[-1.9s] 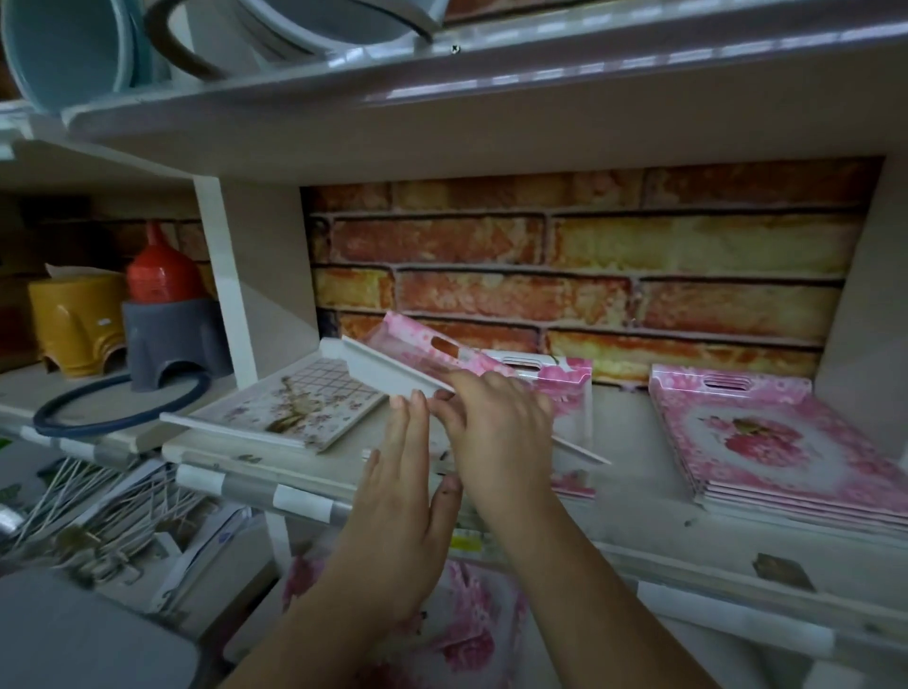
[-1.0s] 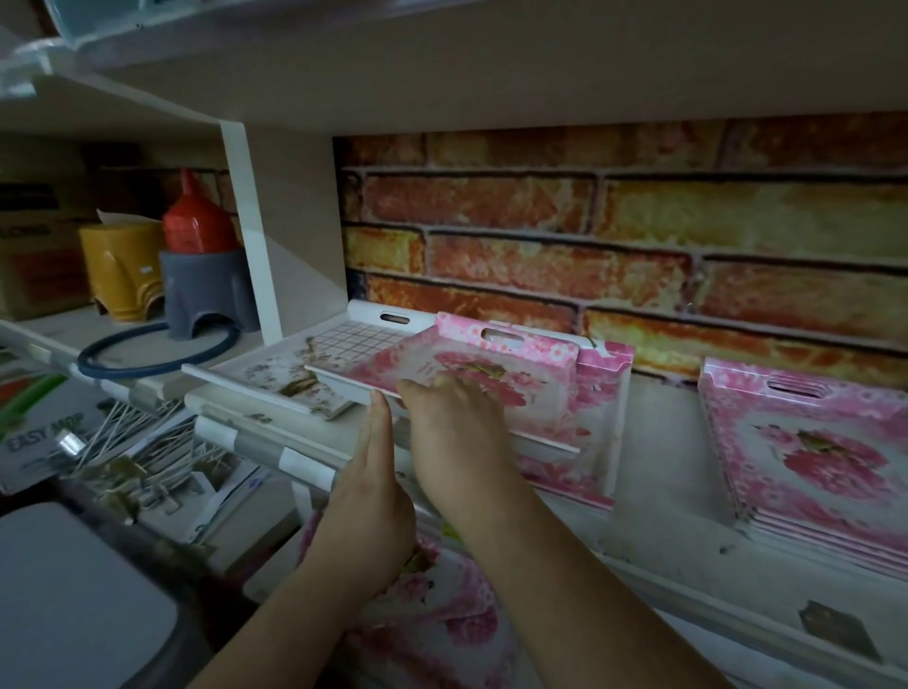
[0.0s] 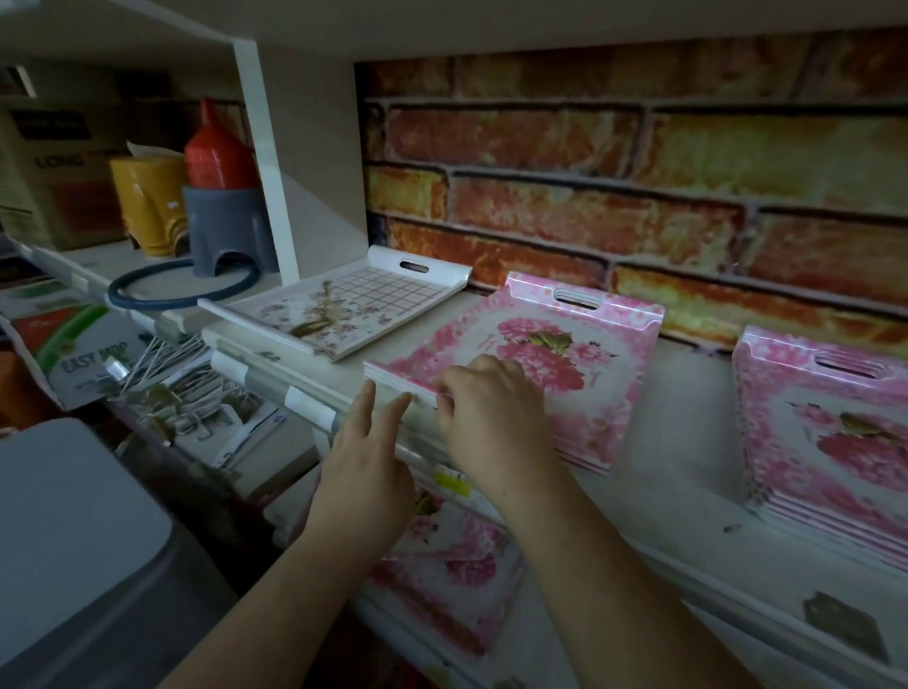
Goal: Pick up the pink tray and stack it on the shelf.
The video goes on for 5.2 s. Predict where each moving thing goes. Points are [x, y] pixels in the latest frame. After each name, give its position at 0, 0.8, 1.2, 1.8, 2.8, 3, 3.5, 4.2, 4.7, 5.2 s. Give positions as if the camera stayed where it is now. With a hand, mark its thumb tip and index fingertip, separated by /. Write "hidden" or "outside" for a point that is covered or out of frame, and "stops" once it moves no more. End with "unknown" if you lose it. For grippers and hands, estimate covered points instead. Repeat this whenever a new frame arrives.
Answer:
pink floral tray: [423, 520] [423, 520] [423, 520] [388, 498] [372, 501] [372, 502] [371, 495] [255, 482] [17, 428] outside
left hand: [388, 457]/[408, 389] [325, 586]/[336, 550] [317, 590]/[332, 559] [328, 605]/[350, 580] [306, 622]/[324, 597] [303, 633]/[320, 608] [317, 612]/[336, 583] [272, 576]/[300, 546] outside/[141, 642] outside
right hand: [440, 391]/[435, 385] [402, 597]/[387, 581] [436, 595]/[434, 576] [461, 556]/[448, 558] [406, 574]/[403, 588] [404, 574]/[398, 586] [419, 534]/[407, 536] [375, 562]/[357, 552] [214, 648]/[163, 654] outside

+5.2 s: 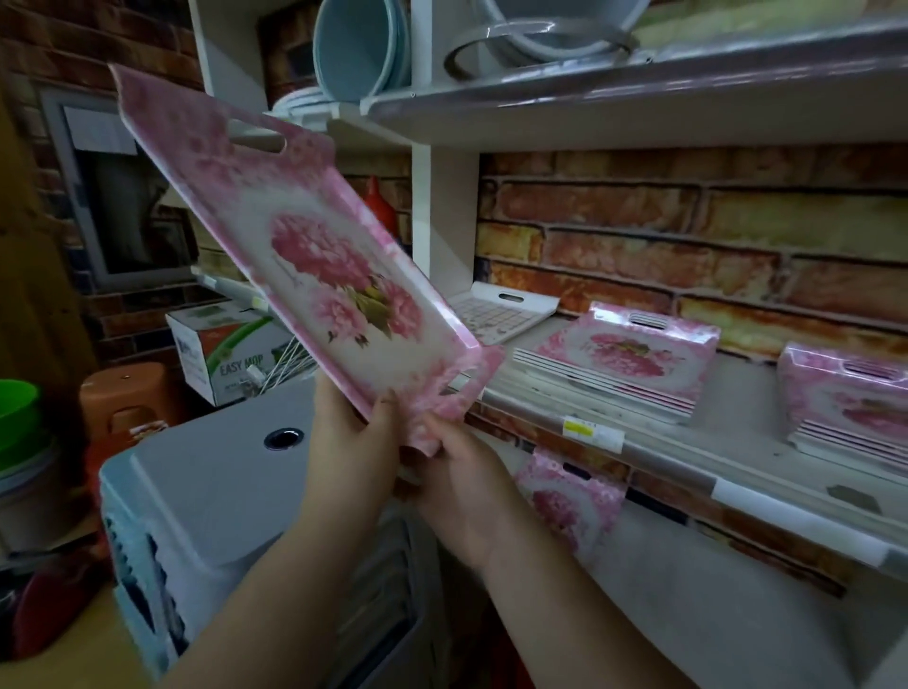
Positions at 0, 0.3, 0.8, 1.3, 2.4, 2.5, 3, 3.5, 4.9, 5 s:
pink floral tray: [329, 277] [375, 306] [492, 316] [573, 345] [617, 360] stops
pink floral tray: [558, 511] [558, 511] [558, 511] [558, 511] [558, 511] [558, 511] [558, 511] [547, 512] [484, 426] [474, 411]
left hand: [389, 395]/[365, 352] [377, 393]/[375, 365] [414, 341]/[432, 336] [493, 359]/[487, 350] [565, 356]/[573, 352] [552, 368]/[564, 368] [498, 464]/[506, 467] [496, 502]/[500, 501] [483, 441]/[492, 435] [469, 429]/[482, 425]
right hand: [408, 418]/[381, 408] [519, 356]/[465, 382] [543, 359]/[525, 362] [575, 363]/[569, 372] [593, 365]/[558, 394] [569, 380]/[547, 398] [534, 520]/[528, 534] [514, 550]/[507, 535] [498, 426]/[505, 424] [494, 405]/[499, 401]

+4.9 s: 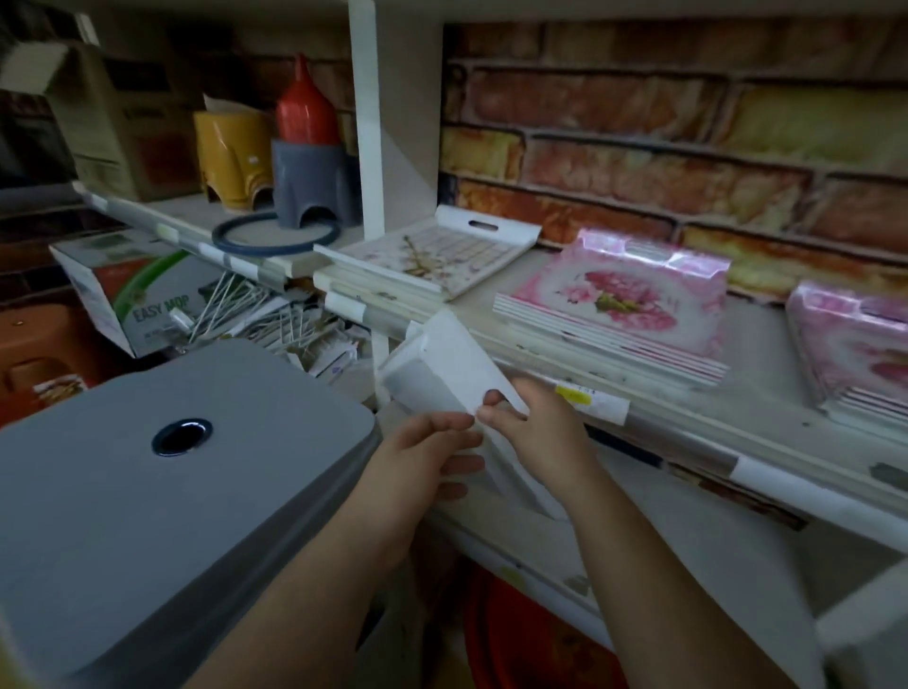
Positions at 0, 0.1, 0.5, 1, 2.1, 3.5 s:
pink floral tray: [461, 405] [450, 390] [388, 290] [448, 195] [650, 282] [632, 287]
left hand: [461, 434]/[473, 423] [442, 422]/[459, 413] [397, 354]/[414, 331] [464, 331]/[488, 263] [604, 292]/[585, 260] [586, 304]/[570, 295]
right hand: [479, 406]/[489, 402] [476, 385]/[483, 378] [467, 303]/[472, 311] [505, 243]/[514, 215] [625, 299]/[612, 279] [605, 323]/[624, 328]

